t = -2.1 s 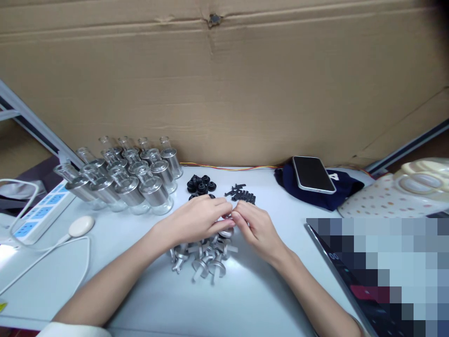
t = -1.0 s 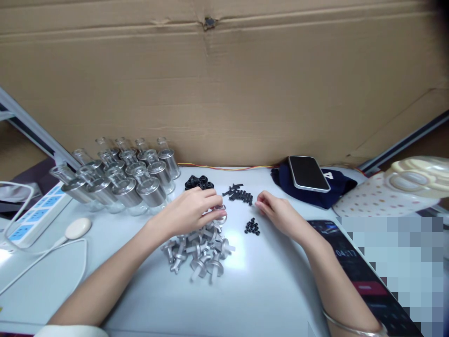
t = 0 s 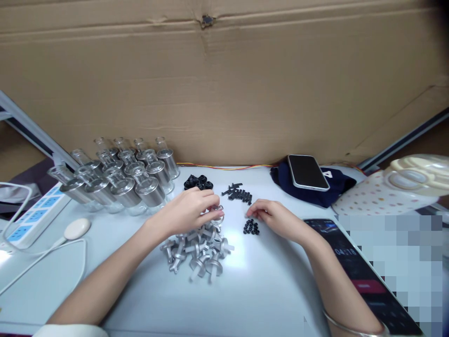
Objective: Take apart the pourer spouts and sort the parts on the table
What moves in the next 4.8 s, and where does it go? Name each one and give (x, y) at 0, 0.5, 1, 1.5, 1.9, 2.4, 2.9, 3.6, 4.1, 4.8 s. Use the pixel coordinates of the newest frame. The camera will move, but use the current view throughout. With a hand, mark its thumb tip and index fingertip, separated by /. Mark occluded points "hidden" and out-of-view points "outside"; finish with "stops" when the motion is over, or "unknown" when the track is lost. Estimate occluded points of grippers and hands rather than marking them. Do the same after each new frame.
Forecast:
silver metal pourer spout: (217, 213) (218, 213) (226, 215) (230, 207) (227, 205) (225, 209) (230, 201) (241, 193) (241, 194) (219, 227)
black rubber stopper: hidden hidden hidden (223, 207) (220, 202) (219, 208) (216, 192) (198, 192) (199, 206) (199, 206)
left hand: (222, 213)/(212, 214) (222, 214)/(212, 215) (232, 221)/(222, 217) (222, 208)/(220, 206) (216, 204)/(213, 209) (220, 199)/(202, 210) (213, 192)/(213, 190) (191, 190)/(200, 192) (194, 203)/(197, 210) (198, 202)/(200, 206)
right hand: (261, 213)/(247, 220) (258, 211)/(246, 216) (222, 222)/(223, 224) (231, 206)/(235, 208) (231, 208)/(232, 209) (234, 217)/(225, 221) (236, 200)/(244, 212) (249, 190)/(250, 195) (249, 191)/(249, 196) (224, 220)/(218, 225)

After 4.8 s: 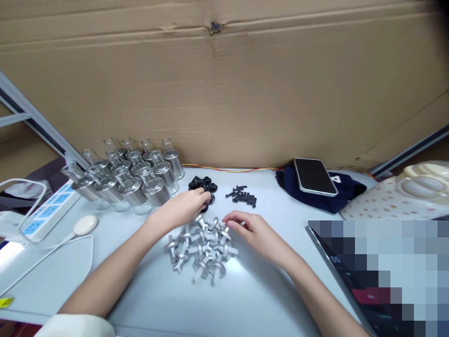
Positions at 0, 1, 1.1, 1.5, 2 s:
pile of silver metal spouts: (201, 248) (204, 253) (205, 254) (205, 254) (200, 263)
left hand: (202, 203)/(204, 207) (180, 226)/(186, 211) (169, 230)/(174, 214) (188, 238)/(194, 226) (191, 213)/(201, 209)
right hand: (228, 222)/(222, 227) (227, 270)/(236, 240) (219, 268)/(232, 237) (208, 271)/(217, 236) (224, 235)/(225, 215)

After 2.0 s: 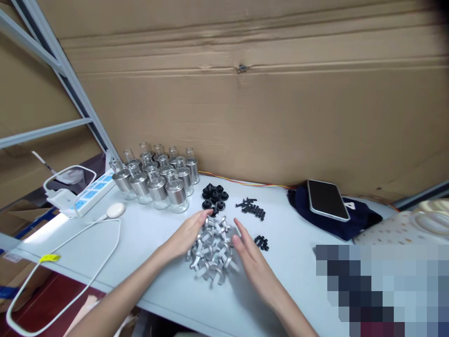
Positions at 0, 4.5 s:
left hand: (205, 211)/(213, 212) (231, 264)/(241, 269)
right hand: (233, 234)/(234, 221) (270, 249)/(273, 247)

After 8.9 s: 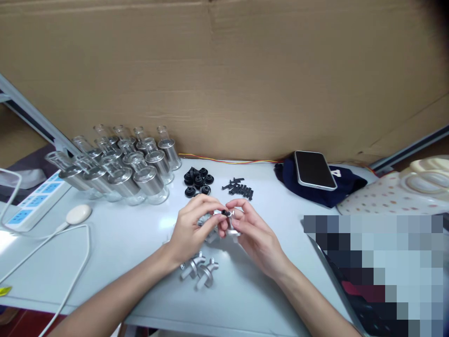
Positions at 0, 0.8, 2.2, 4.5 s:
silver metal pourer spout: (232, 225) (234, 223) (238, 227) (244, 214)
small black spout cap: (226, 213) (228, 217) hidden (248, 200)
left hand: (220, 213)/(227, 213) (222, 215)/(231, 215) (229, 226)/(236, 224) (200, 182)/(202, 166)
right hand: (231, 219)/(229, 210) (230, 228)/(229, 206) (227, 226)/(227, 214) (246, 205)/(239, 202)

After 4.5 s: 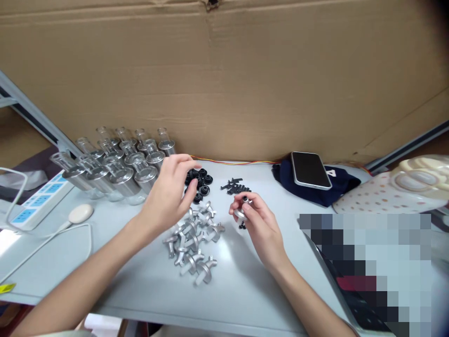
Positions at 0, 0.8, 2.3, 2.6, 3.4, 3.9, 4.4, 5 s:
silver metal pourer spout: (241, 212) (244, 212) (229, 209) (225, 205) (222, 215) (221, 219) (218, 211) (219, 215)
black rubber stopper: hidden (191, 172) (216, 210) (211, 205) (212, 213) (212, 218) (212, 214) (219, 222)
left hand: (198, 181)/(201, 166) (193, 175)/(195, 163) (215, 218)/(213, 206) (211, 213)/(208, 201) (213, 216)/(212, 208) (216, 222)/(216, 215) (214, 218)/(210, 212) (219, 222)/(218, 213)
right hand: (243, 203)/(236, 201) (245, 200)/(238, 199) (236, 208)/(231, 202) (231, 210)/(226, 206) (226, 218)/(223, 217) (223, 220)/(222, 223) (218, 220)/(214, 207) (224, 224)/(217, 216)

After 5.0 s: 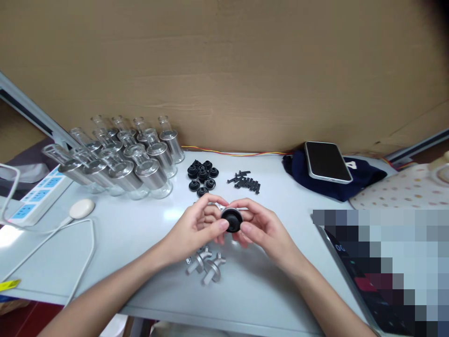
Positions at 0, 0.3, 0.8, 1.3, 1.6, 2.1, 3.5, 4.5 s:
silver metal pourer spout: (231, 213) (230, 217) (226, 222) (227, 229) (226, 223) (231, 213) (228, 211) (225, 215)
black rubber stopper: (231, 221) (230, 225) (226, 230) (226, 233) (225, 228) (234, 221) (224, 220) (217, 221)
thin black tube: hidden hidden hidden hidden hidden (258, 187) (259, 192) (246, 210)
left hand: (232, 222)/(228, 210) (229, 229)/(231, 215) (223, 238)/(225, 227) (222, 244)/(223, 232) (221, 237)/(227, 221) (225, 221)/(231, 217) (227, 223)/(234, 216) (217, 227)/(229, 200)
right hand: (238, 225)/(228, 213) (235, 227)/(226, 218) (229, 240)/(227, 227) (228, 246)/(226, 234) (229, 237)/(224, 226) (228, 228)/(228, 214) (262, 200)/(257, 196) (248, 203)/(241, 199)

